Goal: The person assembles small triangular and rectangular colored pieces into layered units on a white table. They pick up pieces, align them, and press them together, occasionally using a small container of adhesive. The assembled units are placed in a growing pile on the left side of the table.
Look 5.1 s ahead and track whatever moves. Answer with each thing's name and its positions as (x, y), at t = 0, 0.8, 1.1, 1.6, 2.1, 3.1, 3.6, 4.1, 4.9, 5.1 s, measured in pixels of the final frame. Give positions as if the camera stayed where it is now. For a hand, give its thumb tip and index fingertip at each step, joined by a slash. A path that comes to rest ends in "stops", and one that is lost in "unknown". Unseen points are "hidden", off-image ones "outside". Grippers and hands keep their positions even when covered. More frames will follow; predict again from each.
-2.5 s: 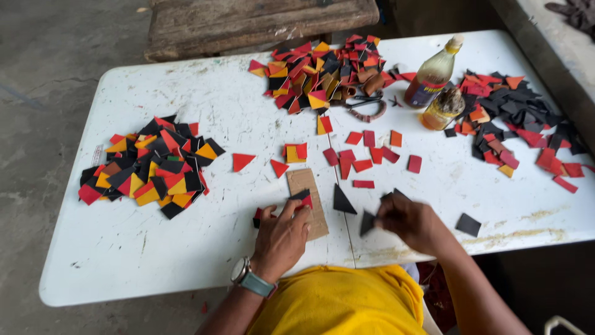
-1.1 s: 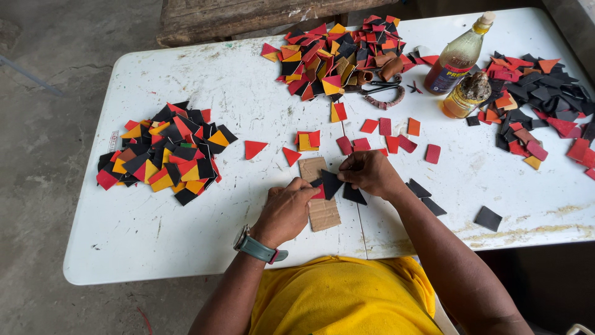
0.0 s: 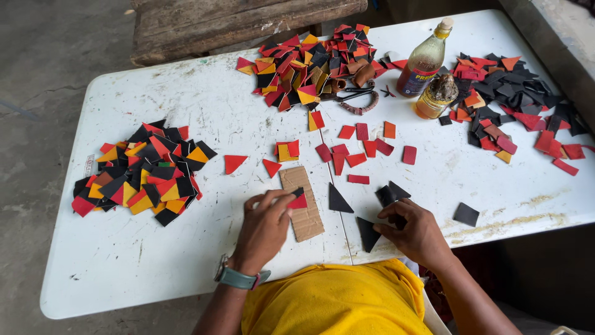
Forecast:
long black triangle piece: (337, 200) (337, 200) (339, 205) (355, 205) (312, 193) (313, 195) (312, 201) (312, 202) (308, 197) (308, 197)
left hand: (289, 213)/(290, 197) (245, 206)/(234, 193) (242, 206)/(230, 192) (241, 207)/(229, 193) (242, 208)/(232, 195) (294, 206)/(289, 191) stops
right hand: (377, 227)/(382, 219) (364, 194)/(358, 186) (340, 207)/(330, 198) (358, 206)/(344, 198) (322, 188)/(322, 185) (321, 192)/(324, 194) (320, 191)/(322, 188) (315, 192)/(324, 193) (316, 189)/(323, 191) (312, 198)/(322, 192)

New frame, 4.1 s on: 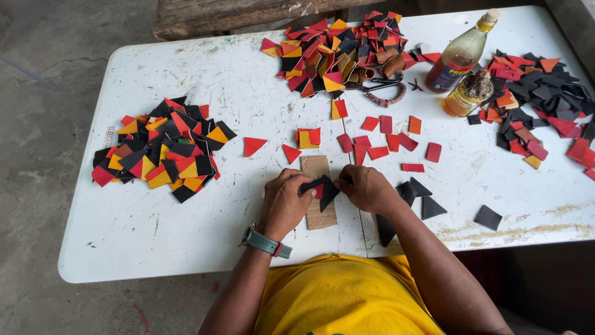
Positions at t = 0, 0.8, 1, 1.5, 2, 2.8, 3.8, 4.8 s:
long black triangle piece: (328, 192) (325, 186) (325, 186) (422, 161) (472, 185) stops
left hand: (314, 193)/(310, 180) (315, 193)/(308, 181) (315, 193)/(309, 181) (300, 187)/(288, 168) (285, 188)/(276, 174) (220, 184)/(214, 185) (307, 205)/(299, 171) (320, 179)/(320, 176)
right hand: (334, 181)/(343, 183) (335, 179)/(342, 181) (331, 187)/(340, 182) (439, 161)/(438, 155) (493, 175)/(498, 168) (375, 241)/(376, 246) (354, 242)/(351, 233) (432, 208)/(435, 207)

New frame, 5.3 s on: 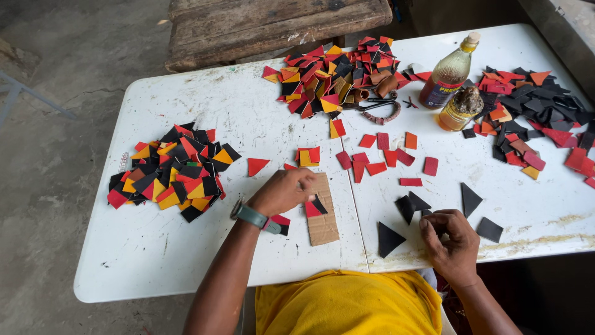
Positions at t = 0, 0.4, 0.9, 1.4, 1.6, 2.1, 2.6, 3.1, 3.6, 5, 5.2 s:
wide black triangle piece: (389, 238) (389, 238) (387, 237) (334, 204) (330, 205) (327, 208) (358, 225) (360, 222) (359, 223) (329, 203) (326, 208)
left hand: (311, 199)/(312, 181) (315, 219)/(308, 180) (313, 221)/(307, 186) (313, 223)/(307, 193) (313, 222)/(310, 192) (313, 222)/(309, 189) (315, 220)/(312, 200) (323, 215)/(328, 192) (311, 205)/(310, 187) (308, 206)/(304, 202) (309, 206)/(305, 201)
right hand: (424, 221)/(427, 222) (433, 220)/(436, 220) (385, 248)/(398, 229) (340, 199)/(344, 195) (337, 201)/(342, 198) (332, 203)/(341, 199) (367, 222)/(372, 216) (368, 218)/(373, 214) (367, 219)/(372, 215) (338, 200)/(341, 197) (333, 205)/(341, 201)

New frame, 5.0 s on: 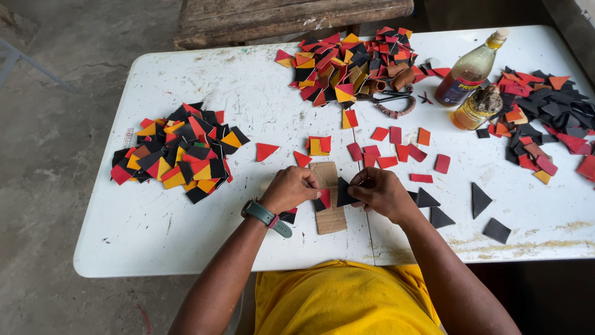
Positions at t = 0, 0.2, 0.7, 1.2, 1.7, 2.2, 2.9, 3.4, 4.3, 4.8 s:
wide black triangle piece: (344, 193) (340, 198) (342, 197) (359, 196) stops
small glass glue jar: (473, 112) (473, 112) (473, 112) (473, 112) (485, 113) (401, 190) (379, 178) (386, 191) (390, 196) (396, 204)
glue-crusted jar lid: (487, 99) (487, 99) (487, 99) (487, 99) (499, 97) (493, 154) (523, 156) stops
left hand: (318, 195)/(314, 191) (318, 195)/(315, 190) (319, 194)/(311, 190) (314, 194)/(308, 174) (296, 173)/(289, 162) (420, 215)/(416, 185) (391, 205)/(387, 164) (322, 179)/(323, 165) (392, 209)/(398, 178) (389, 216)/(390, 186)
right hand: (350, 191)/(352, 188) (344, 195)/(351, 192) (340, 189)/(351, 189) (373, 204)/(381, 175) (473, 111)/(508, 91) (498, 173)/(476, 148) (499, 166)/(552, 126) (407, 197)/(380, 191) (434, 213)/(400, 196) (432, 226)/(408, 203)

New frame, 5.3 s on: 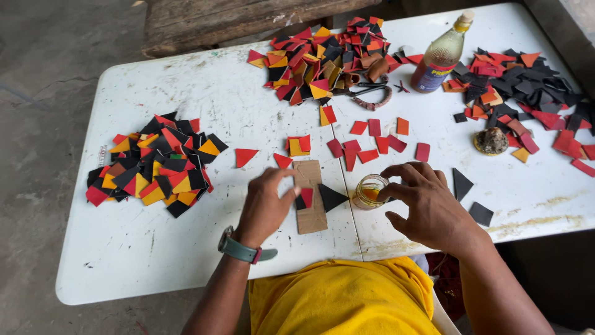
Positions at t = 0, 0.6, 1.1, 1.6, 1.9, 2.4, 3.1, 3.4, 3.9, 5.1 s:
wide black triangle piece: (331, 197) (331, 197) (331, 197) (331, 197) (331, 197) (331, 197) (331, 197) (333, 201) (328, 188) (369, 199)
red and black joined piece: (304, 198) (319, 198) (337, 205) (339, 208) (336, 205) (338, 212) (294, 195) stops
left hand: (299, 189)/(294, 171) (316, 199)/(310, 182) (334, 210)/(332, 189) (333, 214)/(336, 191) (329, 209)/(331, 188) (329, 215)/(332, 192) (291, 199)/(296, 186) (322, 198)/(330, 186) (323, 192)/(320, 180) (344, 205)/(351, 182)
right hand: (390, 217)/(377, 196) (381, 238)/(359, 206) (383, 237)/(360, 200) (378, 244)/(356, 210) (371, 251)/(350, 224) (371, 228)/(357, 193) (386, 216)/(380, 193) (371, 218)/(364, 191) (368, 220)/(363, 197) (388, 225)/(382, 171)

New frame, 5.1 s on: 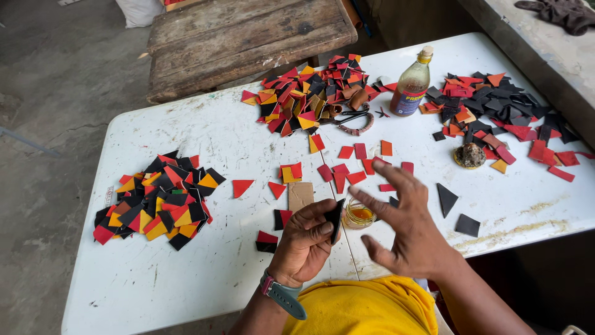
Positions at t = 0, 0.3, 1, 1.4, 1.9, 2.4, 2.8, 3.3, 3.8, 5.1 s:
wide black triangle piece: (335, 219) (332, 217) (329, 220) (333, 227) (330, 225) (329, 220) (329, 222) (329, 226) (288, 214) (303, 215)
glue-crusted jar lid: (470, 155) (470, 155) (470, 155) (470, 155) (470, 155) (470, 155) (470, 155) (470, 155) (470, 155) (361, 209)
left hand: (328, 225)/(333, 203) (326, 226)/(331, 202) (322, 228)/(327, 202) (326, 234)/(332, 208) (325, 233)/(330, 208) (323, 230)/(325, 207) (325, 233)/(326, 209) (325, 236)/(326, 212) (284, 215)/(283, 199) (367, 238)/(360, 186)
right hand: (367, 242)/(356, 192) (362, 266)/(345, 227) (354, 258)/(343, 220) (367, 244)/(360, 202) (358, 261)/(348, 226) (352, 275)/(340, 243) (352, 257)/(344, 223) (354, 241)/(347, 203) (478, 192)/(484, 168) (364, 223)/(360, 200)

